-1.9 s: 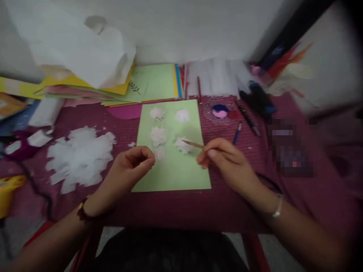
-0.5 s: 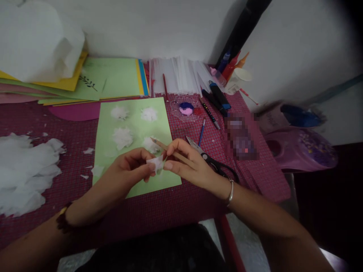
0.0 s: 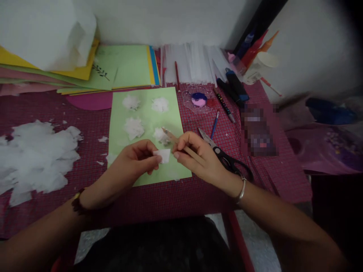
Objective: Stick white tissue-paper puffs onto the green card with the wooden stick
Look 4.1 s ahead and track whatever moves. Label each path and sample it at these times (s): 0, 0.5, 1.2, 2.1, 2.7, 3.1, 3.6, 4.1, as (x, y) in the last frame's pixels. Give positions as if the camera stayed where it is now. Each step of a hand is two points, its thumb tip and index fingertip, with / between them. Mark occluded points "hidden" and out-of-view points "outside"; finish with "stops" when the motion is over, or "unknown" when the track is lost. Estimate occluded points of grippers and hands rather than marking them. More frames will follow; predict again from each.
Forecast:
wooden stick: (184, 147) (189, 145) (185, 144) (187, 145) (192, 136) (194, 133) (199, 130) (194, 140)
small white tissue piece: (162, 156) (167, 155) (147, 155) (173, 150) (143, 137) (155, 151) (165, 141) (168, 141)
small white tissue piece: hidden hidden (175, 150) (178, 178) stops
left hand: (164, 159)/(157, 160) (169, 160)/(162, 157) (146, 153)/(142, 158) (172, 151)/(166, 152) (147, 135)/(143, 136) (157, 148)/(155, 149) (163, 145)/(162, 147) (167, 140)/(163, 143)
right hand: (173, 157)/(182, 152) (176, 153)/(184, 150) (176, 153)/(182, 149) (177, 152)/(184, 149) (189, 130)/(179, 142) (186, 131)/(180, 145) (193, 125)/(184, 135) (187, 138)/(182, 150)

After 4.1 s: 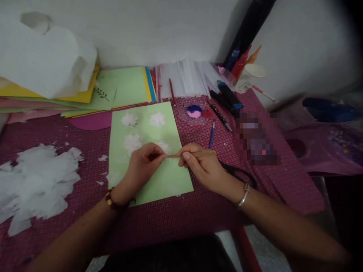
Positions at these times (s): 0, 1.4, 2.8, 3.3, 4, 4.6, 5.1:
wooden stick: (191, 155) (200, 144) (193, 158) (184, 167) (185, 167) (190, 159) (192, 161)
small white tissue piece: (179, 195) (179, 195) (177, 195) (169, 179) (174, 172) (168, 195) (168, 195)
left hand: (166, 155)/(162, 158) (171, 194)/(177, 191) (173, 196)/(173, 199) (168, 182)/(165, 185) (176, 177)/(167, 177) (147, 164)/(143, 169) (90, 183)/(102, 172)
right hand: (183, 154)/(180, 166) (195, 136)/(188, 147) (182, 159)/(175, 161) (175, 181)/(178, 176) (177, 176)/(180, 174) (183, 164)/(181, 162) (181, 161)/(172, 162)

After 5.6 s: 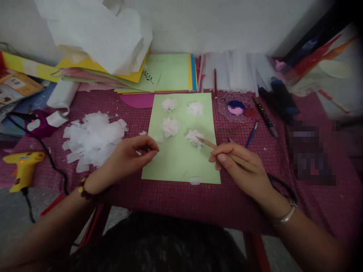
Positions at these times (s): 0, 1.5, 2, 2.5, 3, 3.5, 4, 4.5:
wooden stick: (227, 154) (229, 153) (241, 148) (228, 146) (230, 145) (229, 151) (234, 155) (226, 155)
small white tissue piece: (159, 146) (208, 160) (181, 122) (180, 144) (194, 141) stops
left hand: (153, 152)/(155, 153) (211, 162)/(202, 162) (184, 122)/(179, 121) (184, 142)/(179, 144) (193, 145)/(192, 143) stops
right hand: (218, 155)/(213, 156) (212, 160)/(221, 161) (238, 140)/(216, 142) (218, 144)/(207, 145) (220, 142)/(209, 144) (218, 148)/(208, 149) (220, 151)/(210, 149) (213, 154)/(204, 151)

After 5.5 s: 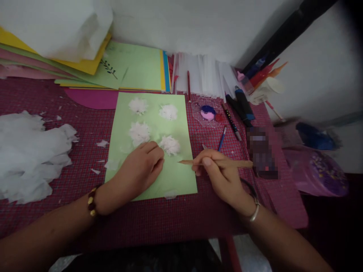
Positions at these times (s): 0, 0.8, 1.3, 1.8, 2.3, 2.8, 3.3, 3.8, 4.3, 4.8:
wooden stick: (216, 163) (212, 157) (208, 158) (207, 157) (201, 166) (223, 147) (204, 150) (207, 148) (209, 155) (207, 154)
small white tissue piece: (112, 165) (112, 165) (112, 165) (115, 165) (178, 172) (155, 138) (164, 148) (174, 152) (174, 153) hidden
left hand: (162, 160)/(159, 167) (123, 131)/(128, 120) (103, 169)/(114, 164) (109, 174)/(118, 171) (177, 170)/(175, 174) (158, 141)/(154, 130) (163, 152)/(160, 151) (170, 158)/(171, 157) (169, 156)/(171, 156) (166, 160)/(162, 157)
right hand: (201, 161)/(193, 168) (200, 151)/(192, 162) (197, 151)/(189, 161) (197, 152)/(190, 162) (185, 176)/(193, 173) (216, 144)/(201, 146) (194, 148)/(189, 152) (198, 144)/(194, 148) (197, 152)/(192, 160) (196, 151)/(191, 159)

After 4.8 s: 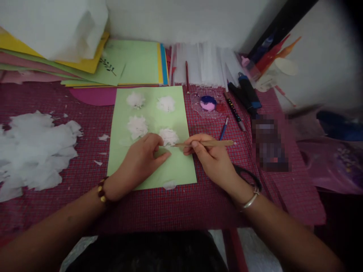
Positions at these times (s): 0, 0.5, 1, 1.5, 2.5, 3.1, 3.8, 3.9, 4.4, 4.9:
wooden stick: (203, 144) (204, 142) (201, 144) (197, 144) (201, 139) (212, 147) (200, 152) (200, 150) (186, 160) (188, 163)
small white tissue piece: (170, 184) (170, 184) (170, 184) (170, 184) (170, 184) (170, 184) (172, 186) (173, 188) (174, 160) (174, 165)
left hand: (164, 153)/(160, 149) (164, 152)/(158, 154) (165, 152)/(159, 154) (164, 149)/(161, 152) (158, 176)/(160, 175) (175, 172)/(169, 175) (172, 186)/(171, 188) (173, 184)/(169, 190) (171, 161)/(166, 166) (178, 168)/(172, 171)
right hand: (192, 141)/(187, 150) (194, 137)/(188, 142) (190, 140)/(184, 145) (187, 142)/(180, 148) (190, 138)/(185, 141) (198, 144)/(192, 144) (188, 152)/(187, 152) (190, 150)/(187, 150) (174, 167)/(178, 166) (179, 168)/(182, 173)

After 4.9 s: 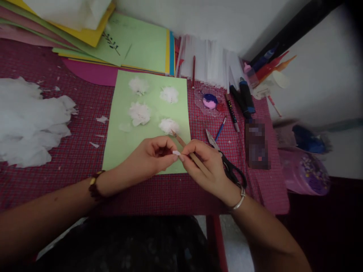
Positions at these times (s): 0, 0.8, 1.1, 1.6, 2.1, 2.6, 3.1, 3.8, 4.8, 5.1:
wooden stick: (191, 153) (216, 137) (211, 139) (208, 140) (208, 139) (198, 146) (210, 129) (202, 121) (206, 128) (205, 128)
small white tissue piece: (176, 153) (150, 124) (152, 144) (155, 172) stops
small white tissue piece: (125, 127) (125, 127) (125, 127) (125, 127) (122, 129) (183, 152) (167, 123) (161, 140) (171, 132) (171, 130)
left hand: (180, 157)/(175, 159) (155, 127)/(149, 125) (168, 154)/(167, 159) (116, 143)/(124, 138) (123, 132)/(121, 137) (183, 147)/(178, 157) (167, 123)/(165, 120) (163, 141)/(163, 140) (170, 131)/(169, 132) (168, 127)/(168, 129)
right hand: (181, 157)/(184, 162) (210, 134)/(196, 133) (205, 131)/(194, 138) (200, 136)/(190, 140) (199, 137)/(190, 136) (186, 153)/(192, 154) (206, 122)/(198, 129) (196, 116)/(196, 121) (198, 123)/(196, 130) (197, 124)/(192, 130)

